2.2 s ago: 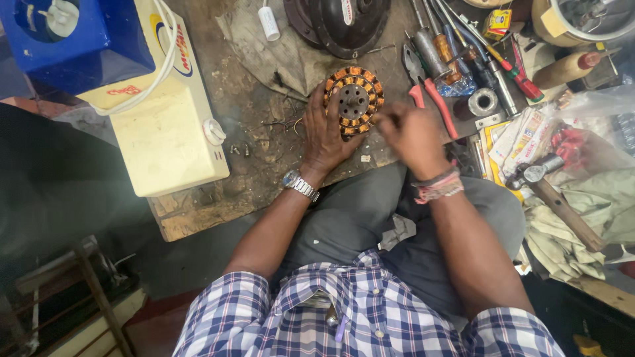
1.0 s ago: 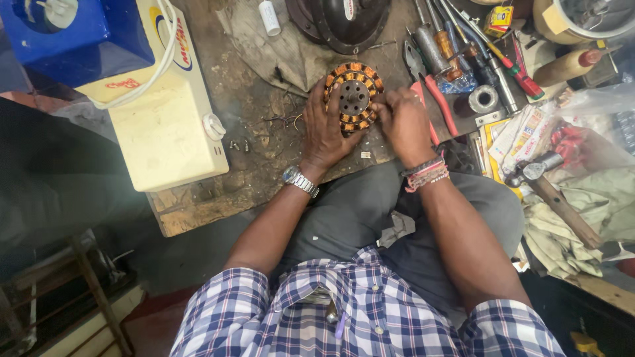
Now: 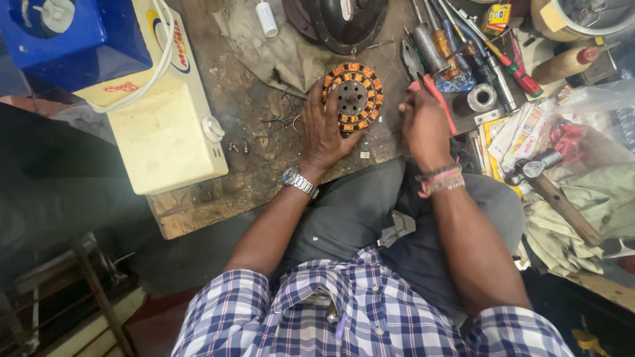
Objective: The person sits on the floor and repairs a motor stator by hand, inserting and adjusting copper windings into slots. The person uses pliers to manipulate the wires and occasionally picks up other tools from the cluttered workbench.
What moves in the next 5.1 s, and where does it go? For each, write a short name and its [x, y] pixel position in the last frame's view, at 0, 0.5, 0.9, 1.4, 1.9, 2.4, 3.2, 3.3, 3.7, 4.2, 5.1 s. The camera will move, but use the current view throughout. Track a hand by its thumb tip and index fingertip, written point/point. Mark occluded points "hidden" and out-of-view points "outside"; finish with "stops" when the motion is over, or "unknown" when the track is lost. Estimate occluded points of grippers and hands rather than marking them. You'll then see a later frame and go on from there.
small silver wire spool: [482, 97] [482, 97] [482, 97] [482, 97] [482, 97] [482, 97] [482, 97] [482, 97] [482, 97] [482, 97] [507, 102]
left hand: [363, 133]/[334, 85] [365, 131]/[334, 85] [364, 133]/[334, 85] [364, 133]/[334, 84] [362, 131]/[330, 85] [361, 131]/[329, 84] [307, 106]/[298, 91] [280, 105]/[303, 100] [262, 109]/[275, 95] [371, 163]/[367, 146] [312, 137]/[309, 128]
right hand: [405, 105]/[408, 100] [370, 129]/[367, 118] [367, 136]/[368, 124] [385, 136]/[380, 129] [367, 105]/[367, 97] [396, 80]/[399, 77] [398, 90]/[398, 76] [330, 165]/[326, 130] [367, 123]/[354, 101] [516, 92]/[544, 70] [493, 113]/[505, 89]

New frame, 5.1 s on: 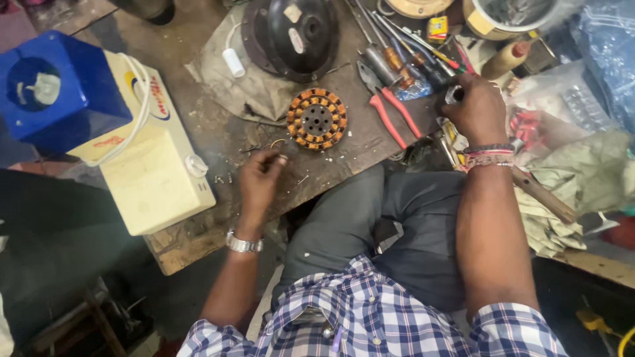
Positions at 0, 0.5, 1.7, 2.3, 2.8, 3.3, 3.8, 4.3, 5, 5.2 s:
small silver wire spool: [455, 96] [433, 89] [496, 69] [457, 83] [427, 94] stops
red and green handled screwdriver: [451, 63] [451, 63] [451, 63] [451, 63] [451, 58] [437, 56] [461, 33] stops
clear plastic bag: [551, 101] [551, 101] [551, 101] [551, 101] [551, 101] [551, 101] [559, 87] [563, 69] [581, 30] [581, 30]
left hand: [283, 160]/[279, 152] [233, 149]/[232, 144] [296, 168]/[262, 144] [295, 166]/[263, 141] [294, 166]/[262, 141] [295, 165]/[265, 140] [295, 163]/[263, 137] [294, 160]/[261, 135] stops
right hand: [446, 108]/[451, 85] [425, 107]/[431, 80] [515, 52]/[473, 58] [411, 117]/[409, 87] [458, 83]/[462, 62] [455, 71]/[449, 59] [515, 105]/[523, 85] [500, 116]/[496, 112] [498, 135]/[511, 112] [491, 136]/[502, 108]

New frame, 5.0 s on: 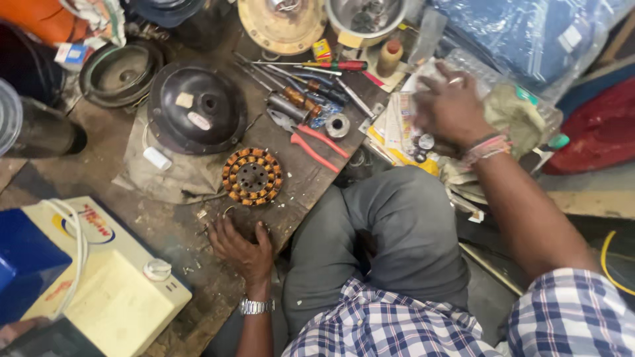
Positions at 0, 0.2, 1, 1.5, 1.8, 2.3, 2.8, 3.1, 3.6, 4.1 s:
cream round fan motor housing: [282, 18] [282, 18] [282, 18] [281, 13] [281, 12] [275, 12] [287, 28] [346, 189] [306, 202] [358, 182]
steel mixer jar with cream tabs: [365, 12] [365, 12] outside stops
left hand: [258, 223]/[225, 215] [258, 223]/[223, 216] [264, 226]/[230, 219] [266, 230]/[230, 223] [266, 231]/[231, 221] [265, 230]/[233, 222] [265, 229]/[233, 220] [266, 226]/[233, 216] [265, 226]/[233, 219] [291, 50]/[290, 42]
right hand: [420, 124]/[420, 102] [416, 127]/[412, 101] [351, 45]/[353, 20] outside outside outside [312, 1]/[345, 19] [356, 173]/[382, 172] [323, 193]/[339, 185] [380, 168]/[408, 172]

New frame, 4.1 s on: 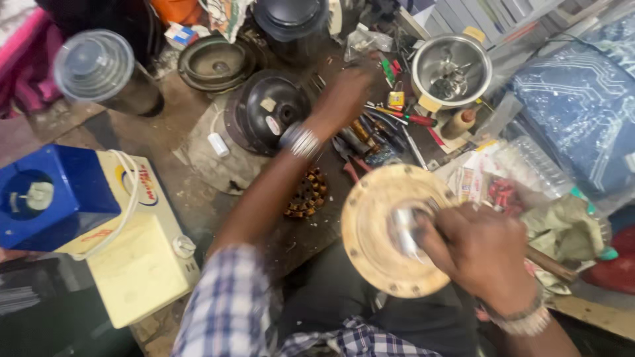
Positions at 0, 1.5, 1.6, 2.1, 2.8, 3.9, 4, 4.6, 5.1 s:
cream round fan motor housing: [402, 230] [425, 215] [424, 214] [383, 134] [353, 64] [330, 127] stops
pink-handled small knife: hidden hidden hidden [285, 85] [331, 235] [418, 159] [418, 157] [425, 149] [337, 230]
green-handled small knife: [387, 68] hidden hidden [276, 101] [324, 243] [393, 174] [387, 178] [390, 161] [392, 147]
left hand: [366, 91]/[368, 85] [372, 89]/[377, 83] [373, 84]/[375, 83] [274, 109]/[264, 90] [316, 251]/[314, 243] [391, 177]/[390, 170] [382, 184]/[382, 180] [423, 129]/[427, 122] [320, 245]/[321, 235]
right hand: [421, 224]/[446, 236] [447, 216]/[471, 227] [447, 213]/[470, 225] [405, 99]/[424, 115] [361, 33]/[379, 43] [426, 186]/[442, 156] [435, 177]/[438, 155] [430, 149]/[434, 137] [350, 235]/[351, 226]

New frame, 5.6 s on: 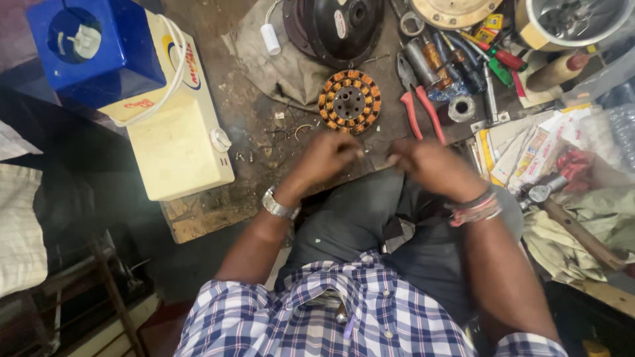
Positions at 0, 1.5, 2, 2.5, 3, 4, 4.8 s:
pink-handled small knife: hidden [393, 118] [400, 117] [411, 136] [396, 135] [375, 140] [374, 142]
left hand: [357, 152]/[356, 148] [342, 136]/[302, 101] [357, 144]/[331, 85] [354, 142]/[350, 135] [355, 138]/[353, 139] [333, 142]/[354, 141] [321, 146]/[354, 146]
right hand: [395, 162]/[393, 156] [374, 119]/[380, 106] [387, 114]/[395, 106] [401, 141]/[409, 131] [400, 142]/[399, 135] [379, 147]/[383, 143] [379, 148]/[381, 142]

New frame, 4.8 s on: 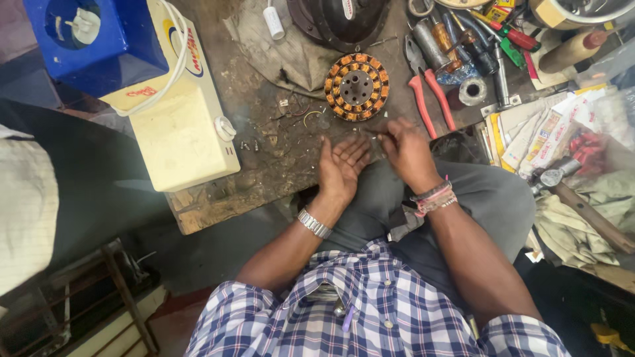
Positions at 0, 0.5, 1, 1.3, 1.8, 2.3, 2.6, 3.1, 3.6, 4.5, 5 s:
pink-handled small knife: [377, 133] [375, 139] [359, 146] [361, 150] [366, 153] [369, 143] [370, 137] [370, 137] [355, 148] [365, 143] [369, 150]
left hand: [323, 137]/[357, 137] [324, 141]/[354, 142] [330, 126]/[358, 126] [328, 129]/[355, 132] [330, 128]/[360, 132] [322, 127]/[361, 127] [319, 133]/[356, 137] [321, 133]/[353, 135] [332, 124]/[358, 126] [322, 103]/[362, 114] [320, 113]/[361, 121]
right hand: [382, 139]/[384, 133] [380, 146]/[380, 137] [363, 135]/[364, 131] [365, 139]/[365, 135] [366, 139]/[366, 134] [374, 137]/[372, 125] [379, 143]/[376, 133] [378, 144]/[379, 137] [359, 141]/[364, 136] [364, 123]/[369, 118] [364, 132]/[365, 124]

